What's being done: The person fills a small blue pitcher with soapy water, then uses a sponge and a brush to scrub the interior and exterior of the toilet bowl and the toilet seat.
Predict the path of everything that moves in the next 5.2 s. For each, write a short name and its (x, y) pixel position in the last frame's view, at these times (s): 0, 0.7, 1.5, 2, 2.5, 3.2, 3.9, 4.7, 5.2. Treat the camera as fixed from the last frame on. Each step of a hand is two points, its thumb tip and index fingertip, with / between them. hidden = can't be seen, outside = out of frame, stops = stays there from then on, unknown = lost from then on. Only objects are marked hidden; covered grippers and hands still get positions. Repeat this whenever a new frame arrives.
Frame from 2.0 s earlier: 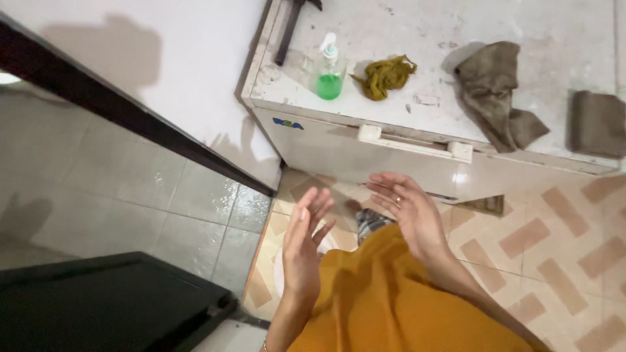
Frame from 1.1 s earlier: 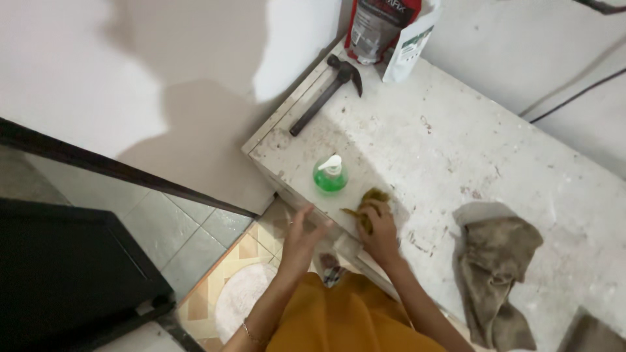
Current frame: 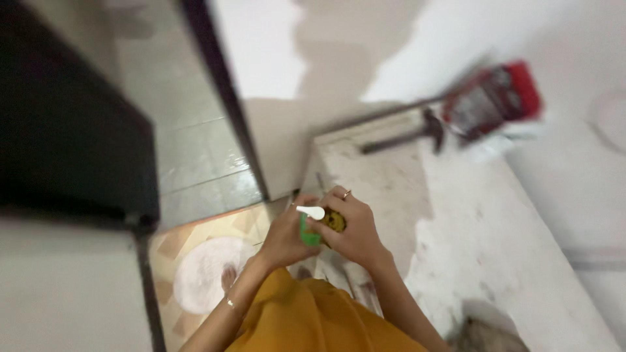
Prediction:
clear bottle of green soap: (311, 228) (281, 282) (284, 197) (382, 135) (453, 121) (436, 128) (429, 135) (431, 179) (433, 167)
white soap pump top: (313, 212) (261, 285) (259, 133) (423, 64) (518, 70) (481, 94) (467, 109) (455, 166) (460, 162)
olive-yellow scrubbing cloth: (334, 221) (299, 286) (363, 167) (411, 85) (498, 81) (477, 97) (466, 103) (456, 160) (451, 175)
chrome tap handle: hidden outside outside outside outside (595, 130) (543, 158) (543, 158) hidden
left hand: (322, 247)/(317, 200) outside/(207, 301) (158, 207)/(217, 106) (440, 27)/outside (572, 30)/outside (530, 81)/(535, 61) (499, 105)/(506, 83) (453, 169)/(467, 154) (433, 160)/(454, 151)
right hand: (311, 224)/(317, 209) outside (329, 87)/(332, 84) outside (606, 136)/(599, 136) (548, 160)/(551, 167) (498, 167)/(496, 163) (475, 186)/(470, 181) (457, 166)/(459, 162)

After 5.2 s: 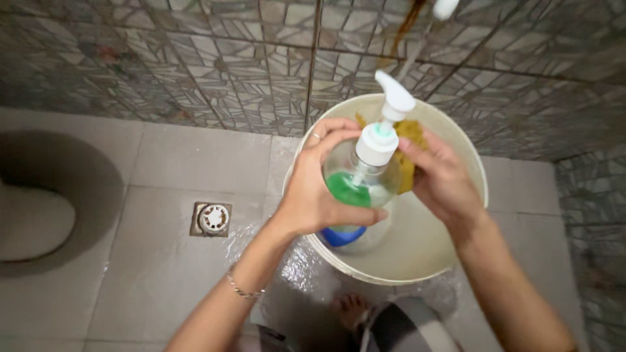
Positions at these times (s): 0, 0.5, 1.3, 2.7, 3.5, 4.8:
clear bottle of green soap: (358, 179) (243, 227) (267, 255) (253, 265) stops
white soap pump top: (385, 122) (219, 205) (264, 249) (247, 263) stops
olive-yellow scrubbing cloth: (407, 152) (305, 219) (281, 254) stops
small blue pitcher with handle: (342, 235) (342, 235) (342, 235) (319, 115) (335, 110) (354, 116)
left hand: (378, 215)/(366, 139) (250, 261)/(244, 198) (257, 267)/(269, 239) (309, 217)/(294, 193) (339, 213)/(291, 166) (325, 196)/(293, 171)
right hand: (406, 139)/(386, 124) (304, 237)/(303, 201) (370, 156)/(373, 156) (394, 160)/(412, 148) (398, 154)/(417, 142) (402, 162)/(421, 150)

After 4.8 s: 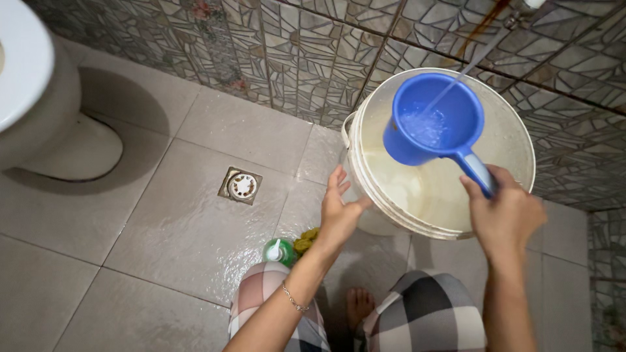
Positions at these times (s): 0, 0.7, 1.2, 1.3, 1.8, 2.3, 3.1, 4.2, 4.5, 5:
clear bottle of green soap: (279, 253) (279, 253) (279, 253) (279, 253) (279, 253) (279, 253) (263, 259) (260, 233) (272, 245) (276, 245)
white soap pump top: (275, 251) (275, 251) (275, 251) (275, 251) (275, 251) (275, 251) (258, 254) (270, 199) (269, 212) (270, 210)
small blue pitcher with handle: (434, 119) (261, 126) (250, 186) (246, 189) (242, 190) (269, 204) (272, 198) stops
left hand: (373, 197)/(340, 164) (211, 139)/(201, 115) (224, 208)/(201, 191) (223, 208)/(201, 192) (225, 212)/(200, 196) (255, 237)/(244, 217) (264, 277)/(261, 248) (252, 255)/(236, 216) (269, 271)/(260, 242) (274, 266)/(260, 243)
right hand: (463, 179)/(486, 170) (320, 185)/(328, 158) (296, 217)/(297, 198) (289, 218)/(290, 201) (282, 220)/(283, 209) (304, 246)/(304, 225) (538, 53)/(556, 19) (256, 195)/(247, 203) (241, 222)/(258, 191) (247, 220)/(256, 195)

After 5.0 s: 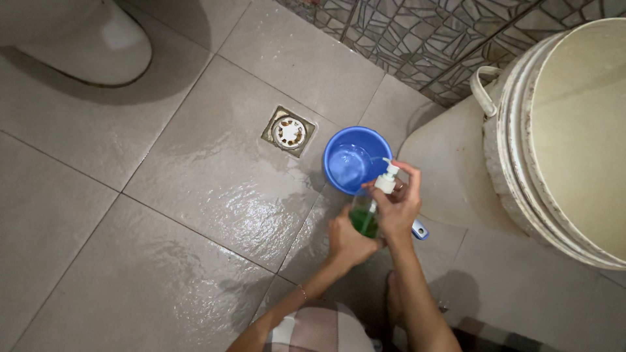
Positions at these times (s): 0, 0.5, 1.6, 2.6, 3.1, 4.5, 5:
clear bottle of green soap: (368, 213) (364, 211) (345, 203) (333, 180) (333, 175) stops
white soap pump top: (387, 178) (383, 176) (383, 180) (401, 173) (457, 190) (448, 193) (450, 194)
left hand: (383, 239)/(360, 210) (381, 239)/(357, 213) (347, 230)/(349, 195) (312, 191)/(318, 161) (299, 183)/(306, 151) (296, 174)/(303, 152) (297, 174)/(302, 162)
right hand: (371, 185)/(392, 161) (368, 185)/(390, 159) (387, 170)/(375, 151) (380, 177)/(380, 160) (435, 190)/(447, 174) (429, 193)/(436, 181) (426, 193)/(436, 179)

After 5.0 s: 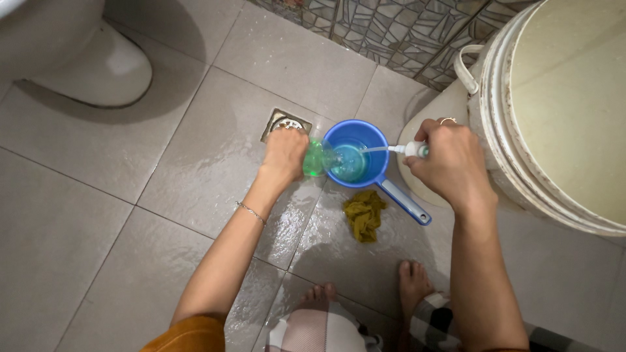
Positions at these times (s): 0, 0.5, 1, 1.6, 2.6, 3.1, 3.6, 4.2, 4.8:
clear bottle of green soap: (318, 157) (320, 158) (314, 165) (338, 183) (352, 199) (353, 198) (347, 196) stops
white soap pump top: (414, 150) (416, 151) (402, 151) (377, 152) (386, 162) (389, 153) (383, 147) (379, 151) (376, 157)
left hand: (292, 167)/(295, 154) (295, 167)/(297, 153) (302, 191)/(300, 155) (343, 200)/(332, 163) (356, 216)/(345, 178) (357, 215)/(348, 175) (358, 210)/(343, 170) (357, 212)/(343, 172) (355, 214)/(343, 173)
right hand: (412, 159)/(419, 144) (411, 158)/(421, 143) (396, 165)/(404, 151) (363, 160)/(366, 138) (360, 174)/(380, 170) (363, 162)/(374, 159) (367, 164)/(405, 167) (366, 173)/(375, 156) (364, 170)/(374, 159)

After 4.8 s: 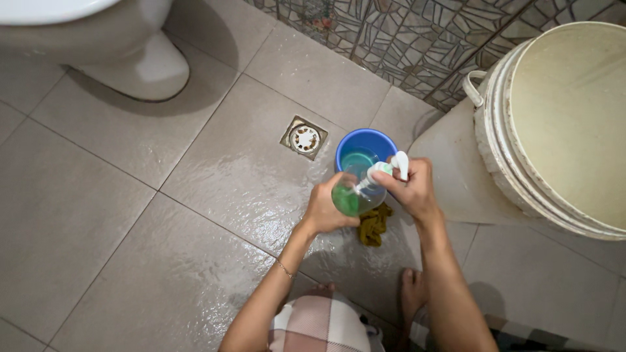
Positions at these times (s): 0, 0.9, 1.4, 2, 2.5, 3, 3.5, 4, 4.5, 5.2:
clear bottle of green soap: (357, 193) (359, 193) (379, 214) (502, 282) (507, 241) (507, 241) (507, 241) (507, 241) (507, 241) hidden
white soap pump top: (388, 169) (399, 169) (414, 204) (543, 299) hidden hidden hidden hidden hidden hidden
small blue pitcher with handle: (365, 154) (365, 154) (365, 154) (370, 169) (368, 182) (351, 185) (338, 184) (336, 183) (302, 172) (243, 78)
left hand: (359, 221)/(355, 182) (358, 222)/(356, 187) (380, 239)/(367, 189) (392, 215)/(391, 222) (361, 238)/(352, 241) (351, 236)/(345, 240) (348, 234)/(343, 241) (345, 235)/(341, 238) (319, 213)/(317, 218) (270, 13)/(240, 37)
right hand: (376, 178)/(387, 171) (374, 168)/(389, 185) (386, 197)/(397, 205) (510, 298)/(528, 329) (344, 201)/(339, 194) (328, 192)/(327, 186) (336, 198)/(335, 177) (324, 198)/(315, 191) (316, 135)/(311, 132) outside

